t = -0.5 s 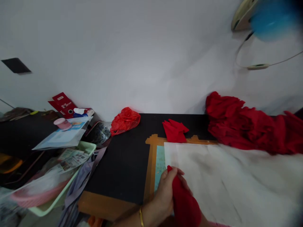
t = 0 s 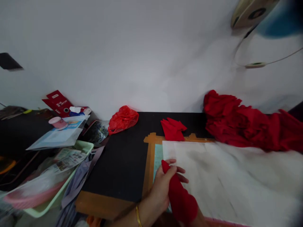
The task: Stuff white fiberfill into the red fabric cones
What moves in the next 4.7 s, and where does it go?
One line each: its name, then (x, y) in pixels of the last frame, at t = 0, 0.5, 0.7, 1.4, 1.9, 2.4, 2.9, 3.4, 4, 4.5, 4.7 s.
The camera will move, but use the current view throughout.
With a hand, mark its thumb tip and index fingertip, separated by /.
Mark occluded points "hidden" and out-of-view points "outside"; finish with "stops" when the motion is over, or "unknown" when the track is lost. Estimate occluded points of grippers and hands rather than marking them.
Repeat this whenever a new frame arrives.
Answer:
red fabric cone: (179, 195) (171, 173) (172, 165) stops
tuft of white fiberfill: hidden hidden hidden hidden (209, 160) (197, 161) (196, 163) (199, 162) (195, 163) (194, 161) (196, 166)
left hand: (175, 165)/(173, 161) (167, 154)/(160, 148) (162, 148)/(154, 138) (209, 169)/(216, 158) (209, 160)/(206, 161) (201, 159)/(198, 160) (203, 163)/(196, 163) (208, 170)/(203, 161) (200, 171)/(200, 164) (194, 170)/(190, 151) (195, 171)/(199, 164)

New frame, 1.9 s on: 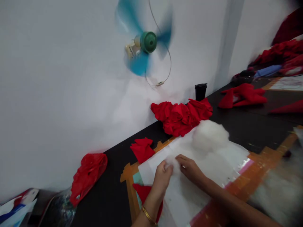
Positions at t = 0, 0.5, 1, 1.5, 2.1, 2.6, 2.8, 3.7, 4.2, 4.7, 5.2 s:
tuft of white fiberfill: (172, 163) (165, 172) (166, 173) (167, 170) (165, 175) (164, 172) (167, 177) (164, 176) (168, 181) (172, 187) (169, 205)
left hand: (172, 164)/(172, 165) (166, 167)/(167, 169) (168, 170)/(166, 174) (174, 173)/(171, 167) (170, 179)/(169, 171) (167, 182)/(159, 165) (169, 182)/(168, 172) (158, 175)/(157, 166) (164, 179)/(169, 178) (156, 203)/(156, 195) (164, 202)/(169, 201)
right hand: (180, 167)/(173, 166) (170, 174)/(163, 166) (172, 172)/(169, 167) (169, 161)/(170, 163) (169, 179)/(165, 164) (171, 168)/(172, 167) (169, 172)/(171, 175) (175, 177)/(172, 161) (169, 183)/(161, 169) (168, 187)/(169, 194) (159, 189)/(157, 193)

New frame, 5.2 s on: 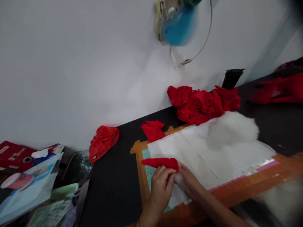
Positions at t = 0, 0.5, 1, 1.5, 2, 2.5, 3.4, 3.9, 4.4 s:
red fabric cone: (163, 164) (159, 170) (156, 164) (157, 164) (161, 167) (160, 189) (159, 195) (160, 180) (154, 174)
tuft of white fiberfill: (178, 178) (174, 174) (170, 169) (169, 168) (174, 167) (178, 184) (175, 191) (173, 176) (169, 175)
left hand: (174, 175)/(178, 176) (157, 161)/(147, 154) (153, 157)/(151, 155) (158, 159)/(154, 155) (162, 160)/(161, 157) (162, 178)/(161, 175) (160, 185)/(158, 179) (162, 172)/(160, 169) (155, 166)/(155, 162)
right hand: (170, 164)/(167, 167) (159, 168)/(157, 170) (169, 171)/(167, 167) (173, 173)/(168, 166) (171, 165)/(168, 163) (171, 186)/(169, 179) (169, 195)/(167, 186) (169, 176)/(167, 173) (171, 180)/(168, 169)

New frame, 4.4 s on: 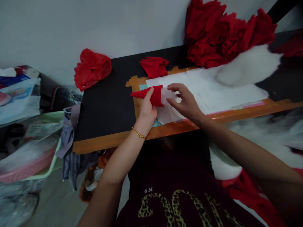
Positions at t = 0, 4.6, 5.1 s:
red fabric cone: (151, 95) (162, 95) (162, 95)
left hand: (153, 88)/(153, 87) (151, 201)/(155, 194) (148, 203)/(152, 195)

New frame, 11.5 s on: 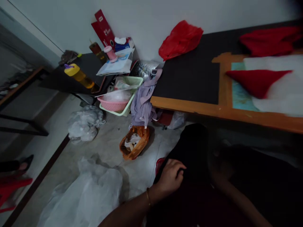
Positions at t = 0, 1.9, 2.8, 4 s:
red fabric cone: (258, 81) (266, 80) (262, 98) (265, 95)
tuft of white fiberfill: hidden (270, 100) hidden (277, 109)
left hand: (181, 171)/(187, 169) (289, 61)/(268, 72) (293, 81)/(274, 86) (286, 82)/(271, 89)
right hand: (205, 168)/(202, 167) (285, 112)/(279, 95) (267, 115)/(251, 107) (293, 129)/(277, 111)

